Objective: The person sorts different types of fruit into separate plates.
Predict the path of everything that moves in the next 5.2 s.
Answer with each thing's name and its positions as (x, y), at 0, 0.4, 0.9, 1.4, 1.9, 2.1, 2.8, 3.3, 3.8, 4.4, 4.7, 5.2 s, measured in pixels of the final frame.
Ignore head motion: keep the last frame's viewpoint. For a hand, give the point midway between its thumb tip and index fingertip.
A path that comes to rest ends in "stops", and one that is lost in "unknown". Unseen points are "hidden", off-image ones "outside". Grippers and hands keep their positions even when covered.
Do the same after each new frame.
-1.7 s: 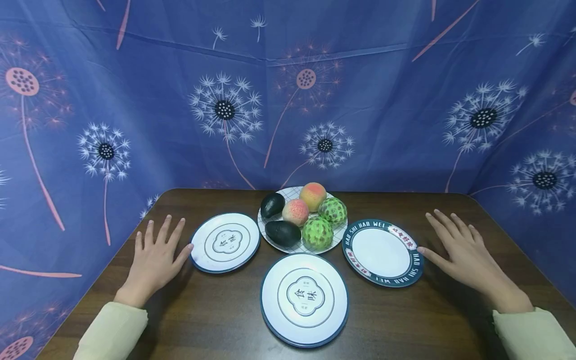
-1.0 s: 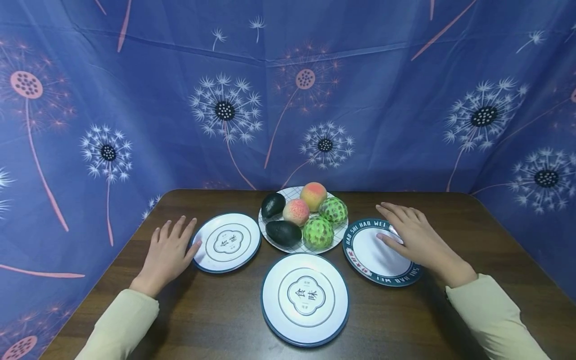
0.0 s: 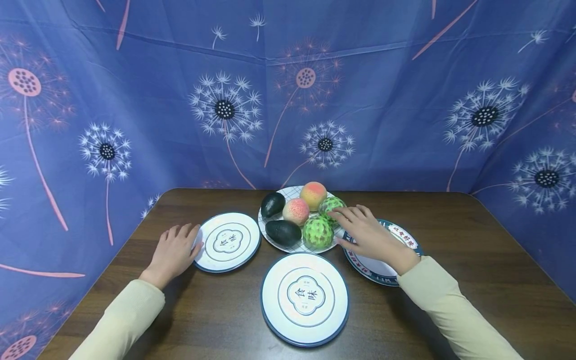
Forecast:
green custard apple: (318, 234) (318, 234) (318, 234) (318, 234) (315, 235) (314, 235) (315, 232) (310, 221) (292, 219) (265, 224) (253, 230) (236, 241)
right hand: (339, 228) (326, 233) (320, 236) (319, 236) (318, 236) (318, 236) (319, 233) (313, 224) (295, 221) (264, 227) (253, 232) (237, 244)

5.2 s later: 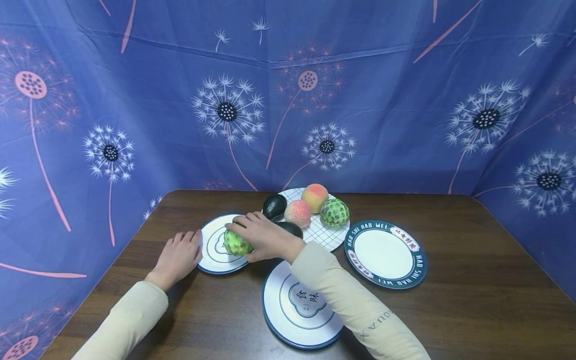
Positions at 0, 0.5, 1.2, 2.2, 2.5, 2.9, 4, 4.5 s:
green custard apple: (238, 242) (229, 248) stops
right hand: (238, 245) (228, 251) (223, 253) (237, 242) (248, 234) (259, 224) (312, 207) (329, 209)

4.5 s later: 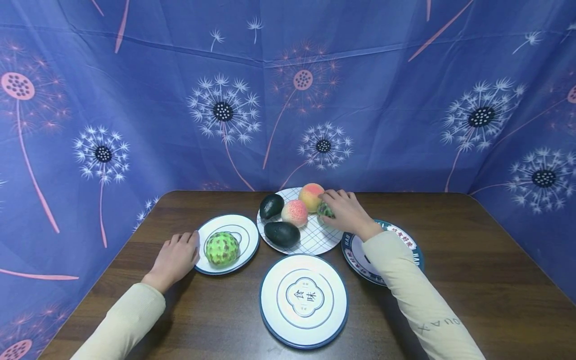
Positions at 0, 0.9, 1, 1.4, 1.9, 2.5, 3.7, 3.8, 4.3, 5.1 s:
green custard apple: (326, 211) (328, 212) (328, 212) (328, 211) (328, 211) (326, 206) (300, 200) (297, 200) (279, 202) (255, 216)
right hand: (325, 208) (333, 212) (333, 212) (333, 213) (332, 213) (330, 207) (303, 200) (299, 200) (280, 203) (256, 218)

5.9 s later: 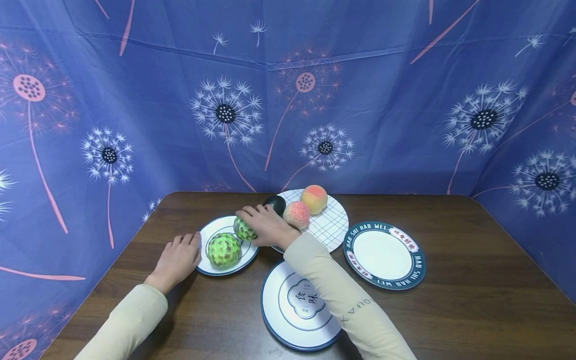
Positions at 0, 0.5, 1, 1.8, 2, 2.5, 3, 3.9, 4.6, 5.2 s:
right hand: (247, 229) (244, 230) (241, 231) (239, 229) (238, 228) (240, 228) (250, 222) (285, 207) (303, 211) (305, 215)

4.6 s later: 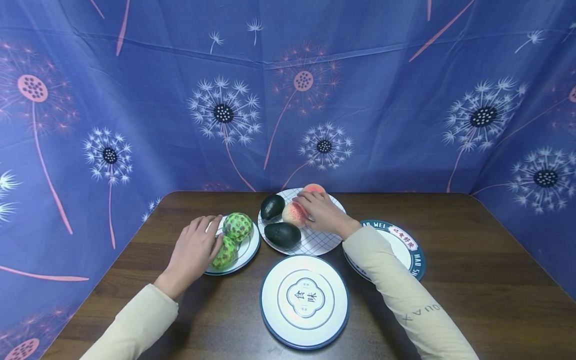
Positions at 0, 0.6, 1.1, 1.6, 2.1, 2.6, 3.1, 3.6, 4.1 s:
left hand: (224, 227) (252, 244) (269, 258) (280, 268) (283, 272) stops

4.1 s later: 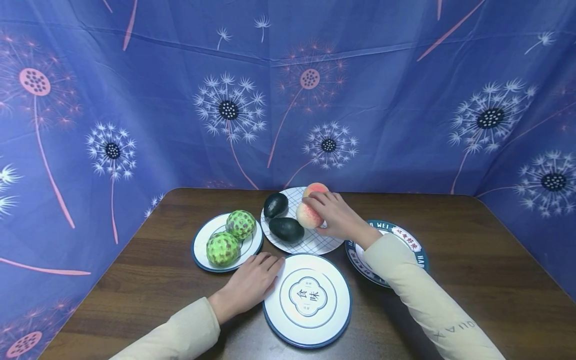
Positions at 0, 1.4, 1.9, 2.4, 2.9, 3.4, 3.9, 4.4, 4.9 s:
pink speckled peach: (309, 215) (306, 250) (301, 265) (298, 275) (296, 279) stops
right hand: (314, 216) (312, 253) (307, 268) (304, 277) (303, 280) (301, 283) (304, 281) (315, 265) (322, 240)

